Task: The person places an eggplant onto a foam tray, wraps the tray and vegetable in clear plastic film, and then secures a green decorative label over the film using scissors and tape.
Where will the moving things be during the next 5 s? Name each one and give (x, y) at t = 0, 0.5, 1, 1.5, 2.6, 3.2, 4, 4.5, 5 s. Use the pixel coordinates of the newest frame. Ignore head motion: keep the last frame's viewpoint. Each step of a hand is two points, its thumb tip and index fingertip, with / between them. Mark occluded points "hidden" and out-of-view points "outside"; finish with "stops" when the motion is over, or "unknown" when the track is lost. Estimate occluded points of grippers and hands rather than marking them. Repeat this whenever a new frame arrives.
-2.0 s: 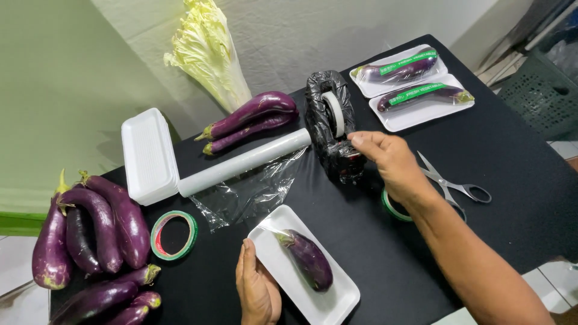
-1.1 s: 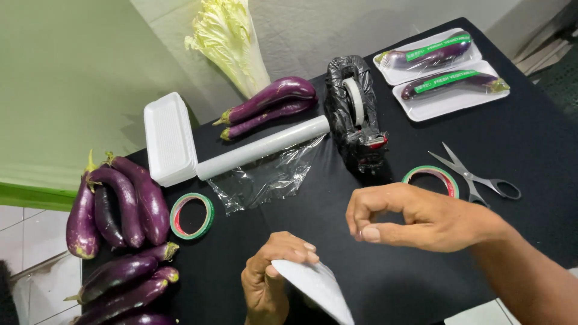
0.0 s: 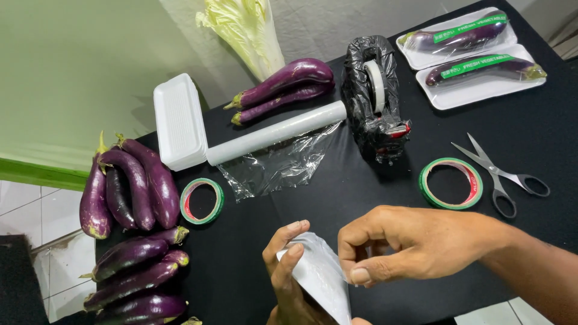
film-wrapped white foam tray with a small eggplant: (318, 275) (323, 274) (326, 275) (332, 276) (329, 279) (334, 284) (326, 258) (324, 217) (301, 237)
left hand: (352, 316)/(301, 250) outside/(307, 243) outside/(310, 239) (383, 324)/(304, 234) outside/(290, 249) (385, 323)/(297, 252) (371, 292)/(281, 226) (252, 196)/(270, 184) (238, 205)/(238, 196)
right hand: (347, 280)/(364, 283) (359, 290)/(370, 290) (379, 284)/(376, 299) (383, 290)/(336, 276) (358, 253)/(342, 241) (355, 298)/(350, 283) (355, 230)/(328, 225) (336, 187)/(329, 217) (339, 272)/(315, 202)

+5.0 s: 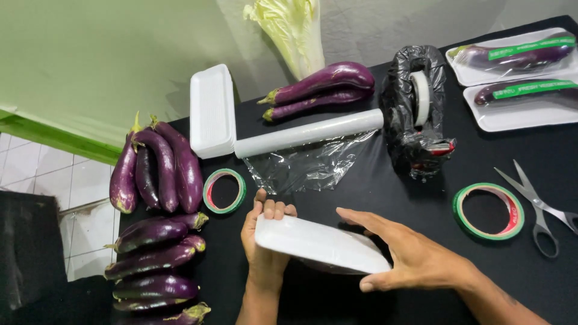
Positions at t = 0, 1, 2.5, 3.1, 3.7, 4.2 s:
film-wrapped white foam tray with a small eggplant: (321, 246) (339, 222) (329, 236) stops
left hand: (261, 203)/(262, 194) (291, 237)/(314, 208) (405, 167)/(403, 139) (408, 171)/(411, 133) (329, 274)/(319, 238) (328, 272)/(326, 277)
right hand: (358, 289)/(340, 212) (385, 220)/(420, 179) (445, 133)/(439, 134) (437, 154)/(439, 164) (352, 266)/(353, 272) (334, 277)/(330, 275)

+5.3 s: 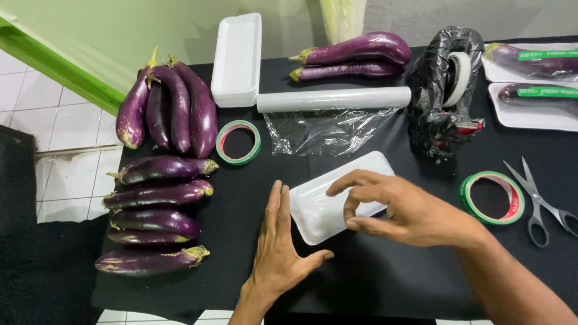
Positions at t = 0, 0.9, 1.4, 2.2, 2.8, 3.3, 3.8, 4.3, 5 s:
film-wrapped white foam tray with a small eggplant: (340, 199) (346, 191) (343, 195) (347, 192) (348, 189) (347, 189) (345, 195) (360, 193) (360, 193)
left hand: (332, 253)/(285, 188) (322, 233)/(292, 184) (320, 239)/(288, 175) (316, 224)/(289, 179) (318, 222)/(291, 180) (319, 221)/(292, 182) (311, 224)/(292, 179) (394, 200)/(382, 143) (430, 142)/(459, 122)
right hand: (348, 224)/(349, 227) (321, 221)/(327, 224) (321, 218)/(325, 221) (312, 210)/(315, 210) (314, 205)/(320, 207) (316, 204)/(320, 206) (350, 174)/(337, 166) (459, 117)/(448, 122) (458, 136)/(454, 140)

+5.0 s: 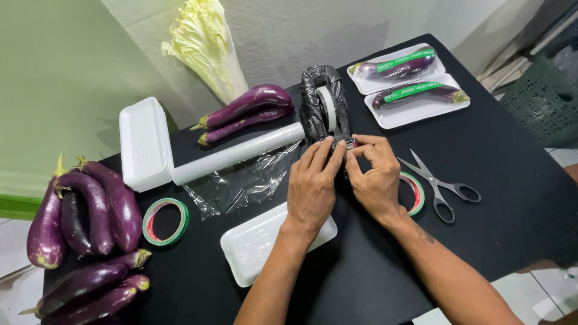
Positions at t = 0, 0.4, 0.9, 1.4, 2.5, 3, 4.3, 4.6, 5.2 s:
film-wrapped white foam tray with a small eggplant: (274, 242) (274, 242) (274, 242) (274, 242) (276, 235) (283, 235) (276, 242) stops
left hand: (330, 164)/(344, 141) (330, 164)/(344, 142) (319, 222)/(311, 195) (285, 244)/(273, 235) (291, 251)/(242, 218) (287, 246)/(245, 217) (336, 161)/(347, 142) (333, 159)/(348, 141) (329, 164)/(347, 142)
right hand: (350, 152)/(349, 156) (354, 151)/(358, 158) (326, 218)/(317, 230) (288, 249)/(286, 246) (291, 241)/(298, 239) (283, 230)/(276, 206) (354, 148)/(355, 154) (354, 148)/(357, 156) (347, 157)/(345, 162)

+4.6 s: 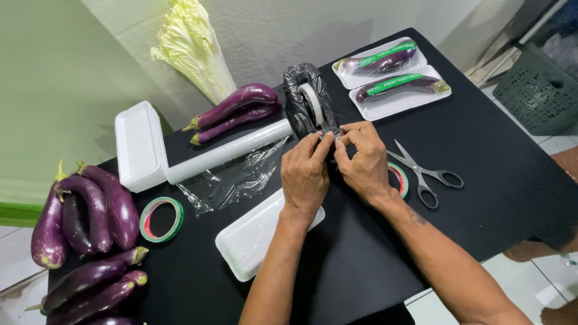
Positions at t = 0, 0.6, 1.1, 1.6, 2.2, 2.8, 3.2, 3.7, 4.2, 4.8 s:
left hand: (320, 152)/(332, 134) (316, 157)/(331, 135) (317, 185)/(307, 159) (293, 199)/(286, 192) (282, 253)/(272, 198) (296, 274)/(282, 209) (303, 262)/(286, 210) (304, 251)/(286, 213) (306, 250)/(286, 212) (234, 260)/(205, 229)
right hand: (338, 140)/(341, 148) (333, 150)/(332, 154) (325, 182)/(316, 190) (297, 210)/(293, 173) (328, 202)/(327, 203) (313, 245)/(313, 241) (315, 251)/(319, 247) (311, 241)/(310, 237) (302, 240)/(305, 214) (316, 246)/(300, 218)

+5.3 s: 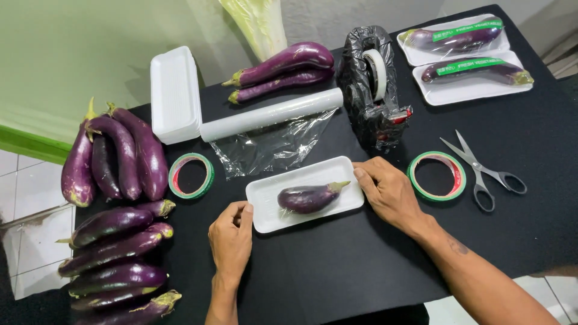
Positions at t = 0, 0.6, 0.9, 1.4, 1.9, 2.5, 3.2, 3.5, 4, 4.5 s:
film-wrapped white foam tray with a small eggplant: (305, 194) (304, 198) (305, 201) (308, 208) (300, 198) (306, 197) stops
larger roll of green printed label tape: (436, 176) (436, 176) (436, 176) (436, 176) (436, 176) (361, 215) (321, 238) (318, 243) (313, 254) (322, 258)
left hand: (248, 207)/(252, 209) (243, 203)/(247, 205) (240, 203)/(246, 206) (241, 203)/(246, 207) (242, 194)/(246, 195) (389, 272)/(322, 190) (320, 246)/(310, 205) (308, 236)/(307, 209) (304, 253)/(307, 212) (335, 284)/(318, 213)
right hand: (358, 171)/(349, 165) (355, 170)/(355, 175) (353, 171)/(352, 175) (360, 179)/(354, 193) (372, 161)/(372, 159) (388, 228)/(377, 240) (342, 272)/(331, 246) (345, 281)/(328, 256) (340, 283)/(327, 282) (343, 293)/(331, 290)

